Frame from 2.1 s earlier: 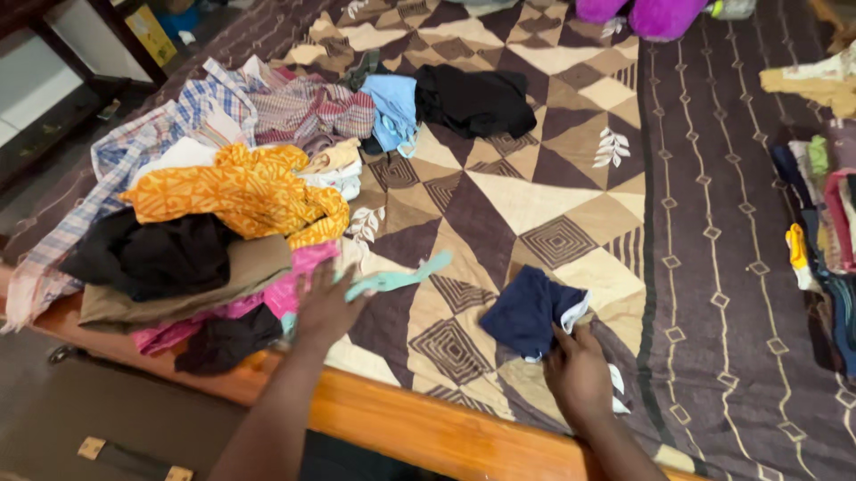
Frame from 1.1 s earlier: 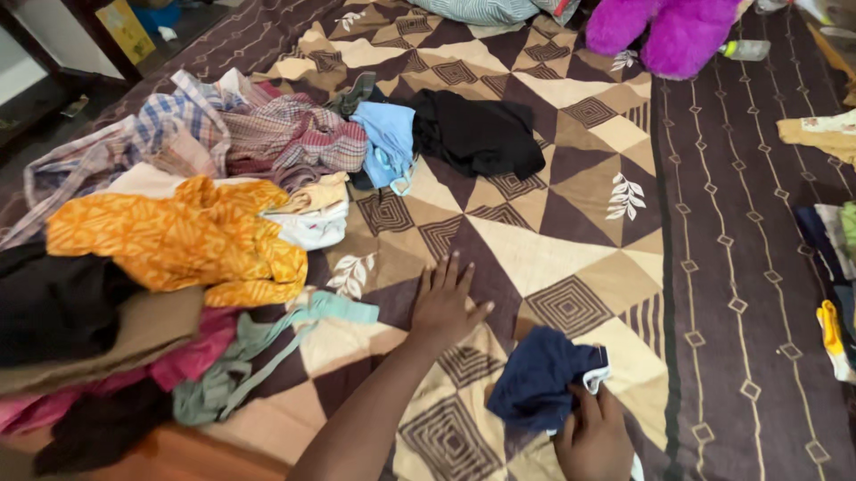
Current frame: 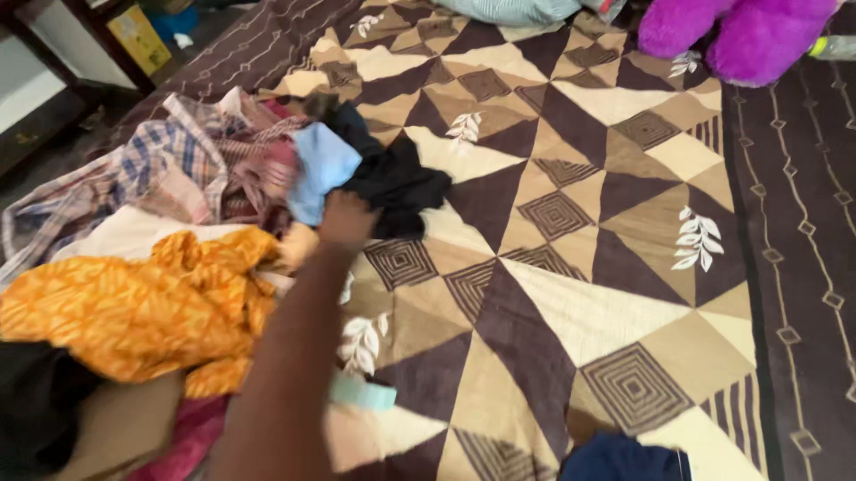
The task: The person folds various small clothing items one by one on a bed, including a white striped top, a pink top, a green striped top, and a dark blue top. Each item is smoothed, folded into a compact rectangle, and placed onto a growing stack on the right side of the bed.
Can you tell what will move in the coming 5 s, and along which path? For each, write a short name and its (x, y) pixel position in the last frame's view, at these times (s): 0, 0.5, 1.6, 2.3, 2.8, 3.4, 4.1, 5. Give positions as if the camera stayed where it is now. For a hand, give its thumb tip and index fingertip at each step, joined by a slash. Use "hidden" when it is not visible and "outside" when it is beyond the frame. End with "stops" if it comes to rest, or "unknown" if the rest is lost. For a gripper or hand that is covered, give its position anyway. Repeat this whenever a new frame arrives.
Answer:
navy blue shorts with white trim: (623, 462) outside outside outside outside (550, 431) (506, 414) (506, 414)
green striped shorts: (318, 107) (318, 107) (318, 107) (318, 107) (318, 107) (318, 107) (318, 107) (518, 144)
black garment: (395, 184) (338, 217) (337, 231) stops
light blue garment: (318, 167) (275, 183) stops
left hand: (375, 215)/(373, 209) (332, 268)/(329, 229) outside outside outside (468, 416)/(455, 374) (424, 422)/(389, 381) (419, 413)/(391, 376)
right hand: (609, 478)/(607, 455) outside outside outside outside (585, 442)/(600, 410) (338, 145)/(332, 106) (634, 8)/outside

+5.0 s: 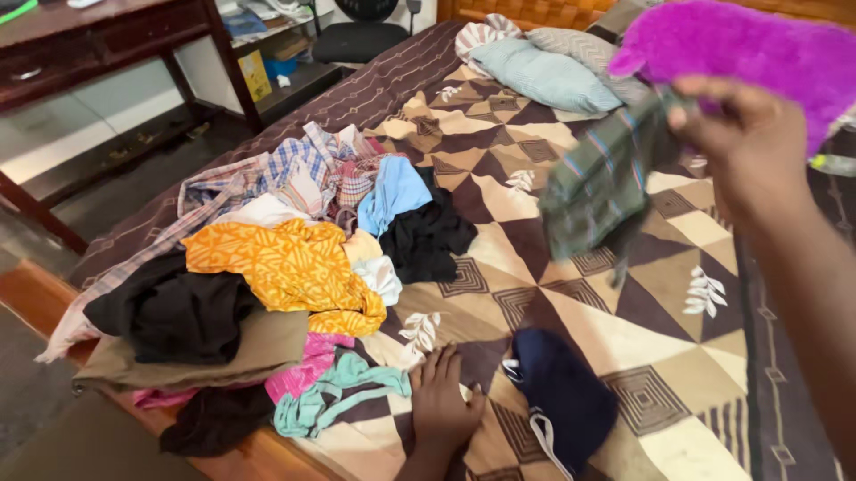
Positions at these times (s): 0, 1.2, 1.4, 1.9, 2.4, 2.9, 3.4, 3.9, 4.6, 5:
green striped shorts: (602, 180) outside outside outside outside outside outside stops
white striped shorts: outside outside outside outside outside outside outside outside outside (571, 463)
left hand: (477, 389)/(457, 357) outside outside outside outside outside outside outside outside outside
right hand: (670, 121)/(676, 87) outside outside outside outside outside outside outside outside (685, 462)/(678, 454)

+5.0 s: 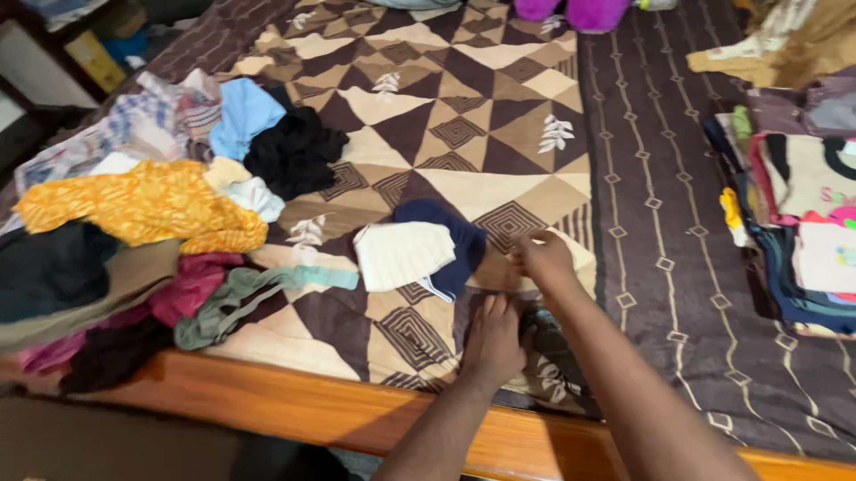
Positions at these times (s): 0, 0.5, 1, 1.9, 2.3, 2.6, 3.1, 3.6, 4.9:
green striped shorts: (551, 347) (555, 339) (563, 323) (561, 231) (535, 259) (531, 277) (532, 280) (541, 292) (508, 259)
left hand: (522, 335)/(518, 311) (533, 317)/(525, 302) (530, 275)/(524, 271) (550, 162)/(549, 167) (505, 282)/(509, 272) (497, 321)/(499, 301) (522, 283)/(515, 265) (535, 278)/(507, 237) (487, 295)/(483, 277)
right hand: (516, 233)/(519, 234) (584, 310)/(590, 320) (635, 299)/(631, 266) (637, 188)/(628, 180) (591, 292)/(598, 269) (586, 331)/(585, 315) (564, 296)/(567, 275) (581, 266)/(620, 246) (497, 305)/(499, 288)

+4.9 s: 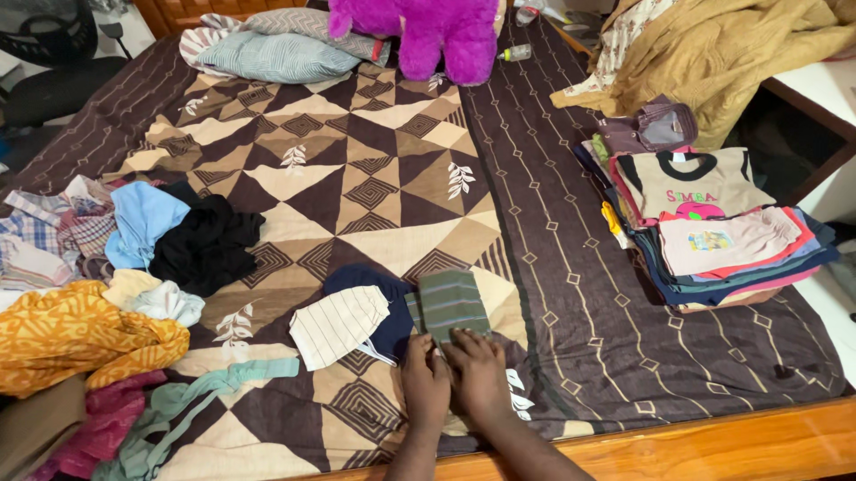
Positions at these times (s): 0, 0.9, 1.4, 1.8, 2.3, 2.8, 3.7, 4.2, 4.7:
green striped shorts: (449, 307) (447, 323) (449, 323) (452, 328) (471, 364) (480, 354) (490, 360) (483, 362) (472, 362)
left hand: (437, 353)/(429, 335) (423, 353)/(419, 345) (418, 357)/(418, 353) (432, 373)/(434, 353) (431, 373)/(425, 366) (425, 341)/(425, 347) (456, 375)/(437, 340) (471, 375)/(453, 334) (480, 385)/(439, 339)
right hand: (448, 361)/(446, 343) (455, 390)/(452, 359) (461, 396)/(458, 379) (465, 388)/(466, 370) (520, 343)/(512, 326) (543, 335)/(547, 338) (527, 355)/(538, 351) (514, 348)/(512, 328) (490, 362)/(498, 323)

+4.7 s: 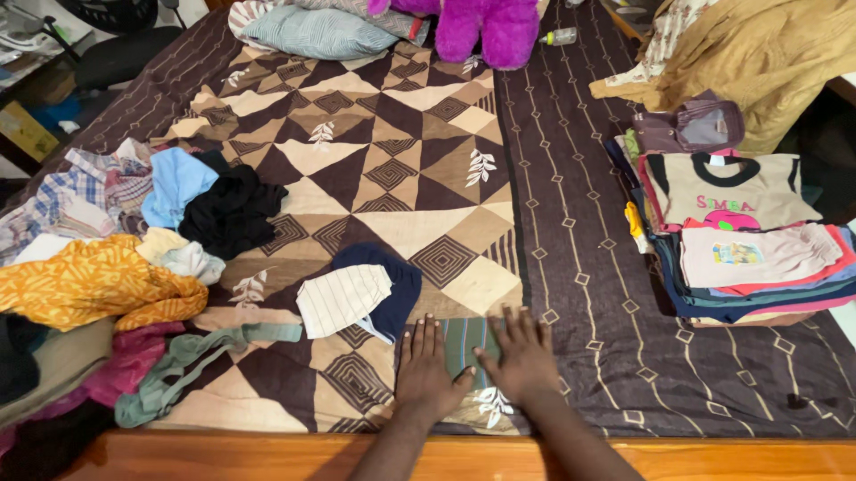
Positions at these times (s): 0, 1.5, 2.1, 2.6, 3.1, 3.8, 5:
green striped shorts: (464, 347) (481, 338) (484, 332) (474, 330) (559, 332) (726, 204) (728, 254)
left hand: (469, 370)/(434, 322) (440, 321)/(425, 303) (470, 333)/(443, 302) (424, 322)/(421, 300) (427, 327)/(417, 304) (501, 336)/(469, 302) (444, 333)/(442, 329)
right hand: (482, 349)/(495, 312) (532, 315)/(542, 305) (518, 319)/(539, 315) (515, 332)/(544, 309) (610, 311)/(605, 302) (799, 205)/(788, 181) (490, 359)/(495, 326)

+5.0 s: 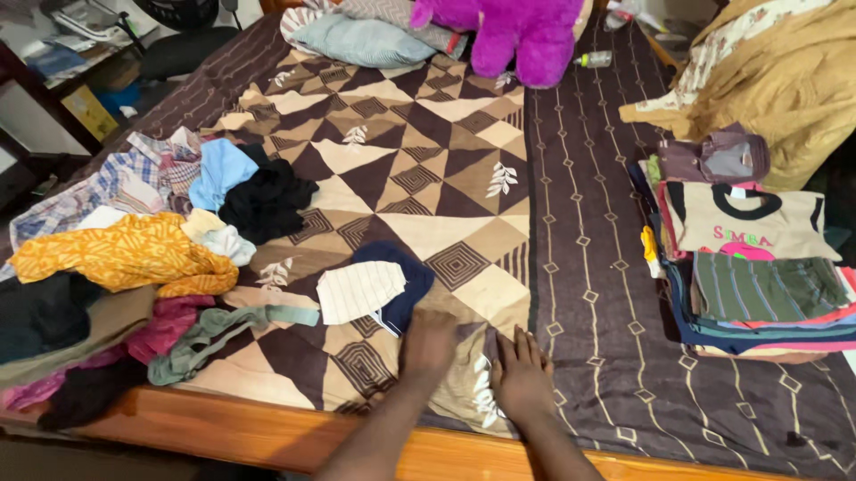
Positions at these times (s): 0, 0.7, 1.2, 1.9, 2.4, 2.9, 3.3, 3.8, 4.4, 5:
navy blue shorts with white trim: (403, 279) (403, 279) (403, 279) (403, 279) (403, 279) (403, 279) (403, 279) (403, 279) (403, 279) (389, 248)
white striped shorts: (360, 290) (341, 284) (257, 309) (267, 312) (273, 328) (346, 319) (346, 321) (328, 259) (397, 280) (362, 261)
left hand: (454, 333)/(452, 329) (326, 262)/(321, 257) (335, 269)/(327, 275) (383, 289)/(383, 282) (306, 295)/(298, 287) (443, 373)/(421, 332) (430, 371)/(403, 336) (355, 297)/(356, 257) (434, 321)/(441, 299) (378, 293)/(380, 256)

